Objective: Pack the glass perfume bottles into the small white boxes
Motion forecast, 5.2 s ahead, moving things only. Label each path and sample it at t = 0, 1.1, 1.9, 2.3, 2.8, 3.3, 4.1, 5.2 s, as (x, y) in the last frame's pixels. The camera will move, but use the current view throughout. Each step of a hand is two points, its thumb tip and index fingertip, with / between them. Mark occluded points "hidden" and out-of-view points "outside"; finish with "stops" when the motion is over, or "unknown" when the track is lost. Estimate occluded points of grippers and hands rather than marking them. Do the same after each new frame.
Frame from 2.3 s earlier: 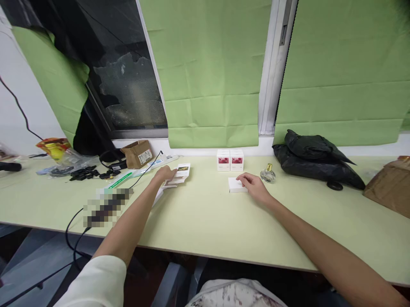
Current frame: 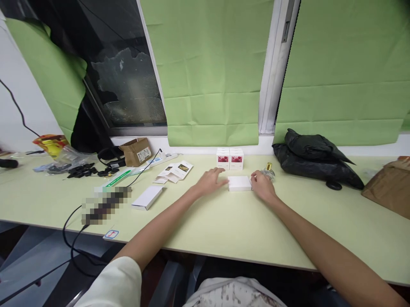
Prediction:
plain white cardboard insert: (240, 182) (234, 188) (216, 171) (226, 173) (228, 175) (226, 177) (158, 193) (157, 194)
round glass perfume bottle: hidden (246, 186) (237, 180) stops
left hand: (227, 181)/(225, 171) (229, 195)/(233, 179) (206, 168)/(216, 171) (220, 170)/(232, 175) (220, 172)/(230, 178) (223, 177)/(222, 176) (149, 194)/(146, 188) (163, 201)/(155, 193)
right hand: (253, 178)/(251, 177) (242, 189)/(240, 188) (244, 180)/(245, 175) (240, 175)/(235, 173) (238, 177)/(233, 179) (238, 178)/(237, 179) (241, 177)/(239, 176) (240, 179)/(238, 182)

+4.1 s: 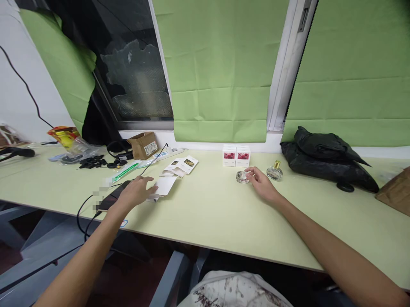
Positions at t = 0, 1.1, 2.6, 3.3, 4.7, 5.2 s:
gold bottle cap: hidden hidden (251, 172) (243, 186) (246, 172) (253, 175)
left hand: (156, 186)/(153, 180) (170, 194)/(162, 186) (239, 181)/(236, 167) (245, 189)/(243, 176) (249, 189)/(245, 184) (248, 187)/(242, 185)

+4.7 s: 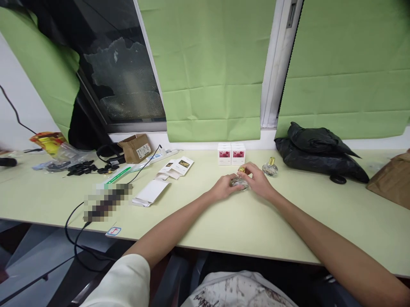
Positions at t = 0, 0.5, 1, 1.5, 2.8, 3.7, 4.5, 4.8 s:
round glass perfume bottle: (270, 170) (270, 170) (270, 170) (270, 170) (292, 172) (296, 173) stops
gold bottle cap: (242, 170) (249, 172) (248, 174) (249, 177) (249, 177) (249, 175) hidden hidden
gold bottle cap: (272, 160) (272, 160) (272, 160) (272, 160) (296, 164) (300, 165) stops
right hand: (241, 170)/(241, 172) (247, 174)/(246, 172) (247, 177)/(245, 173) (240, 176)/(239, 169) (287, 167)/(300, 158) (248, 178)/(246, 177) (247, 170)/(244, 166) (240, 174)/(238, 172)

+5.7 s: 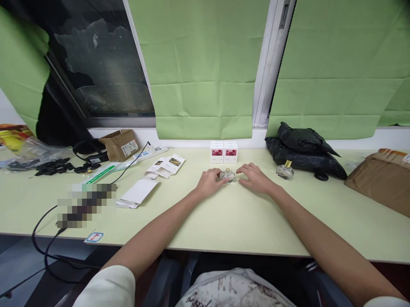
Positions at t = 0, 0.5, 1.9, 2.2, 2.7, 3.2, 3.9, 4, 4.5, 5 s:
round glass perfume bottle: (227, 177) (228, 176) (264, 163) stops
right hand: (240, 179)/(236, 175) (234, 174)/(228, 172) (270, 161)/(265, 157) (269, 162)/(265, 155) (269, 162)/(265, 154) (246, 171)/(247, 164) (248, 175)/(247, 177) (253, 171)/(252, 173) (260, 168)/(260, 165) (261, 168)/(265, 165)

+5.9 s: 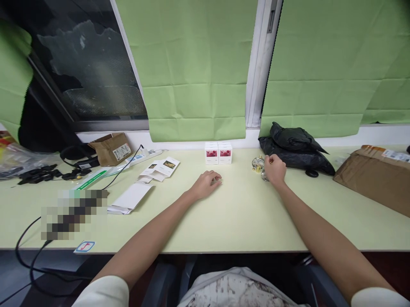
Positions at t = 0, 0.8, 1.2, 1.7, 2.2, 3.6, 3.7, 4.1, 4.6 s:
round glass perfume bottle: (266, 175) (227, 183) (228, 182) (222, 178) (222, 181) (217, 175) (219, 175) (231, 174) (263, 175)
gold bottle cap: hidden (230, 173) (231, 169) (235, 178) hidden hidden (235, 181) stops
tiny gold spray nozzle: hidden hidden hidden (223, 170) (225, 171) (224, 187) stops
left hand: (221, 182)/(221, 181) (231, 189)/(227, 185) (231, 189)/(227, 184) (225, 182)/(220, 179) (227, 184)/(224, 180) (220, 180)/(213, 176) (221, 179)/(216, 175) (220, 180)/(223, 169) (220, 180)/(222, 173)
right hand: (268, 157)/(266, 163) (226, 176)/(230, 178) (227, 170)/(229, 172) (234, 180)/(235, 180) (225, 173)/(225, 170) (227, 175)/(225, 175) (230, 172)/(226, 167) (232, 167)/(230, 168) (264, 167)/(263, 168)

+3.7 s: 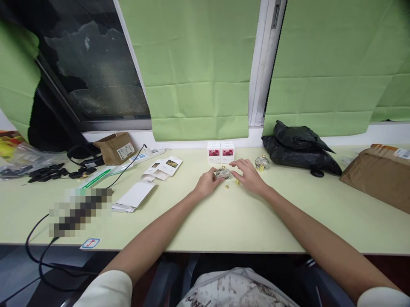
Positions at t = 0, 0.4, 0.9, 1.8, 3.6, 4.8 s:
round glass perfume bottle: (222, 174) (234, 173) (267, 174) (279, 168) stops
left hand: (223, 178)/(219, 174) (223, 179)/(225, 168) (223, 180)/(225, 172) (222, 179)/(225, 173) (217, 175)/(219, 172) (215, 175)/(217, 171)
right hand: (233, 171)/(229, 166) (235, 167)/(233, 167) (268, 166)/(267, 168) (282, 159)/(280, 160) (273, 176)/(270, 177) (261, 177)/(261, 178)

